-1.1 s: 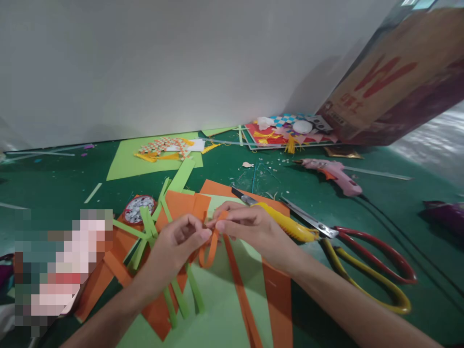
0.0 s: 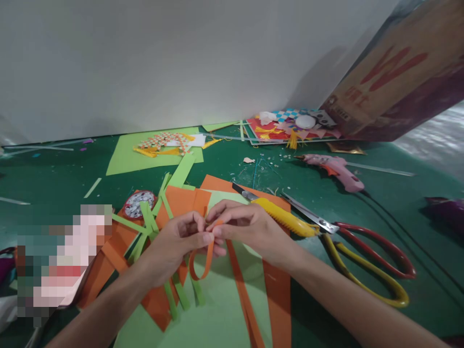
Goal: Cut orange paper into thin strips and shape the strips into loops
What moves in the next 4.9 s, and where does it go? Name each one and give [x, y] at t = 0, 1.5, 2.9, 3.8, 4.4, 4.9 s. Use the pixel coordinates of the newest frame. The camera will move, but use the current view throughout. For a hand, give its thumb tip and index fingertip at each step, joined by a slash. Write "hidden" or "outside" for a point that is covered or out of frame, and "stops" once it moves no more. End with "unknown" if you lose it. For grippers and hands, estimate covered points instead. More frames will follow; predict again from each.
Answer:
orange paper strip: [208, 257] [209, 261] [208, 262] [209, 255] [205, 254] [211, 244]
left hand: [221, 233]/[199, 237] [222, 239]/[204, 240] [222, 242]/[204, 242] [218, 228]/[223, 249] [221, 233]/[221, 262] [222, 233]/[216, 265]
right hand: [211, 230]/[213, 236] [211, 233]/[218, 241] [214, 232]/[213, 238] [214, 224]/[224, 236] [216, 219]/[229, 232] [219, 213]/[234, 228]

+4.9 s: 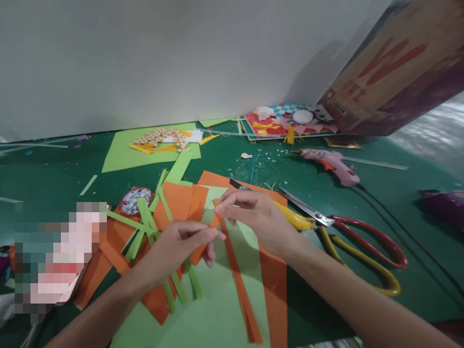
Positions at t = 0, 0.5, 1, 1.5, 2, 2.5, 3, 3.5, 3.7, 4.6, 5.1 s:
orange paper strip: [207, 239] [214, 224] [217, 221] [218, 220] [219, 219] [219, 214] stops
left hand: [218, 228]/[213, 259] [219, 230]/[221, 249] [218, 232]/[220, 250] [220, 237]/[213, 259] [220, 234]/[196, 255] [207, 227]/[203, 250] [214, 232]/[199, 256] [209, 231]/[204, 257] [209, 230]/[202, 258] [205, 228]/[201, 257] [203, 224]/[203, 255]
right hand: [215, 208]/[230, 223] [220, 201]/[227, 213] [225, 194]/[230, 205] [228, 189]/[233, 202] [228, 189]/[234, 200] [232, 185]/[235, 195] stops

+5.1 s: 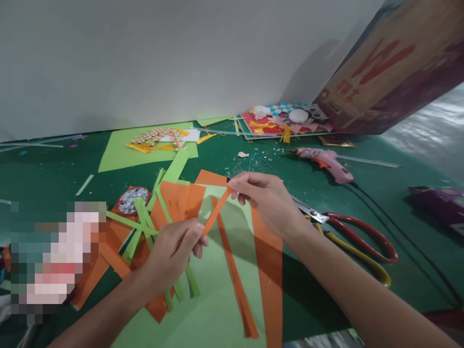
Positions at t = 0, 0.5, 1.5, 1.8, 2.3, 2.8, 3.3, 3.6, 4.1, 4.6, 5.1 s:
orange paper strip: [215, 213] [215, 210] [210, 199] [211, 212] [201, 219] [194, 225] hidden hidden hidden hidden hidden
orange paper strip: [232, 269] [232, 269] [232, 269] [232, 269] [232, 269] [232, 269] [221, 275] [188, 271] [203, 225] [227, 195] [235, 203]
orange paper strip: [235, 269] [235, 269] [235, 269] [235, 269] [235, 269] [235, 269] [227, 279] stops
left hand: [200, 222]/[200, 252] [202, 225]/[200, 251] [191, 215]/[186, 244] [154, 192]/[176, 212] [203, 218]/[200, 208] [191, 213]/[189, 205] [201, 216]/[203, 217] [210, 225]/[209, 241] [211, 223]/[210, 243] [204, 215]/[204, 234] [197, 208]/[198, 226]
right hand: [228, 182]/[230, 191] [231, 180]/[233, 191] [235, 175]/[239, 188] [224, 185]/[231, 199] [208, 203]/[206, 206] [215, 207]/[212, 202] [210, 205]/[215, 208] [212, 202]/[215, 202] [220, 192]/[228, 204] [261, 147]/[265, 163] [269, 143]/[265, 169]

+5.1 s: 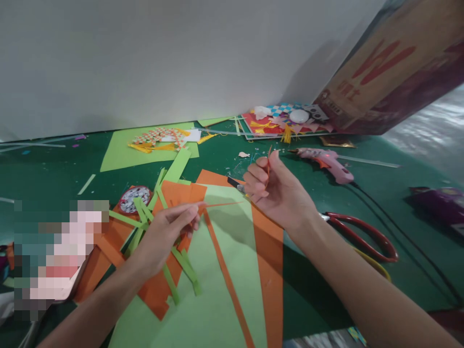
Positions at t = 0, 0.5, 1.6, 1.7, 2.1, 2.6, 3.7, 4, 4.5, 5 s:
orange paper strip: [236, 202] [240, 218] [204, 225] [204, 226] [206, 231] [207, 219] stops
left hand: [198, 207]/[199, 225] [204, 213]/[205, 203] [208, 228]/[221, 223] [206, 228]/[222, 224] [208, 221]/[223, 227] [201, 215]/[207, 207] [202, 217]/[205, 211] [201, 217]/[206, 212] [204, 218]/[208, 216] [206, 224]/[211, 215]
right hand: [270, 143]/[266, 168] [242, 180]/[255, 201] [202, 230]/[233, 226] [203, 229]/[232, 227] [204, 228]/[232, 227] [205, 224]/[218, 228] [206, 221]/[226, 226] [204, 224]/[221, 228] [208, 222]/[211, 223] [207, 229]/[224, 226]

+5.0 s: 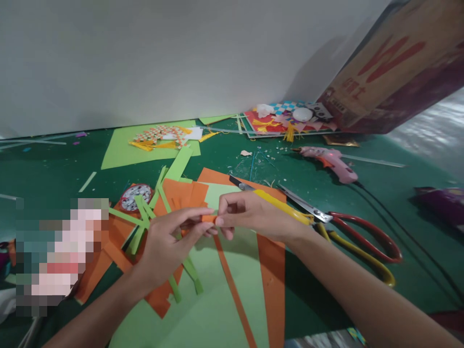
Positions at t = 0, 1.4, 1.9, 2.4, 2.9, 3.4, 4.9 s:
orange paper strip: [208, 219] [211, 217] [211, 217] [208, 218] [206, 220] [207, 221] [206, 210]
left hand: [208, 222]/[213, 213] [206, 215]/[211, 211] [206, 215]/[210, 211] [205, 216]/[210, 210] [204, 225]/[215, 207] [201, 223]/[214, 210] [194, 210]/[204, 203]
right hand: [210, 228]/[226, 225] [208, 220]/[227, 223] [208, 219]/[227, 223] [209, 221]/[218, 222] [210, 222]/[220, 226] [213, 223]/[222, 227] [209, 211]/[222, 218]

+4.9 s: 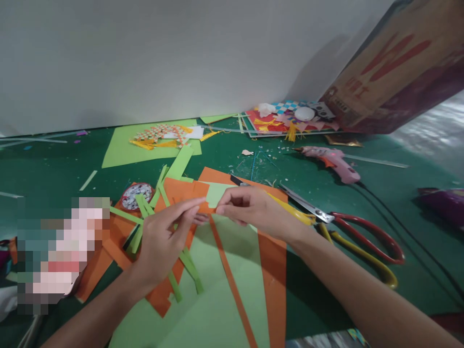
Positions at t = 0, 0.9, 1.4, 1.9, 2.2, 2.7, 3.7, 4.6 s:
orange paper strip: [207, 210] [208, 199] [208, 199] [208, 199] [208, 198] [207, 196] [198, 213] [197, 252]
left hand: [195, 209]/[205, 202] [187, 200]/[192, 196] [186, 198]/[191, 195] [185, 197]/[190, 193] [184, 197]/[190, 193] [183, 193]/[186, 190] [184, 194]/[189, 190] [215, 218]/[222, 239]
right hand: [211, 211]/[223, 218] [221, 195]/[238, 209] [220, 194]/[235, 212] [221, 194]/[239, 213] [220, 193]/[244, 212] [223, 193]/[240, 214] [219, 204]/[242, 214] [211, 225]/[222, 230]

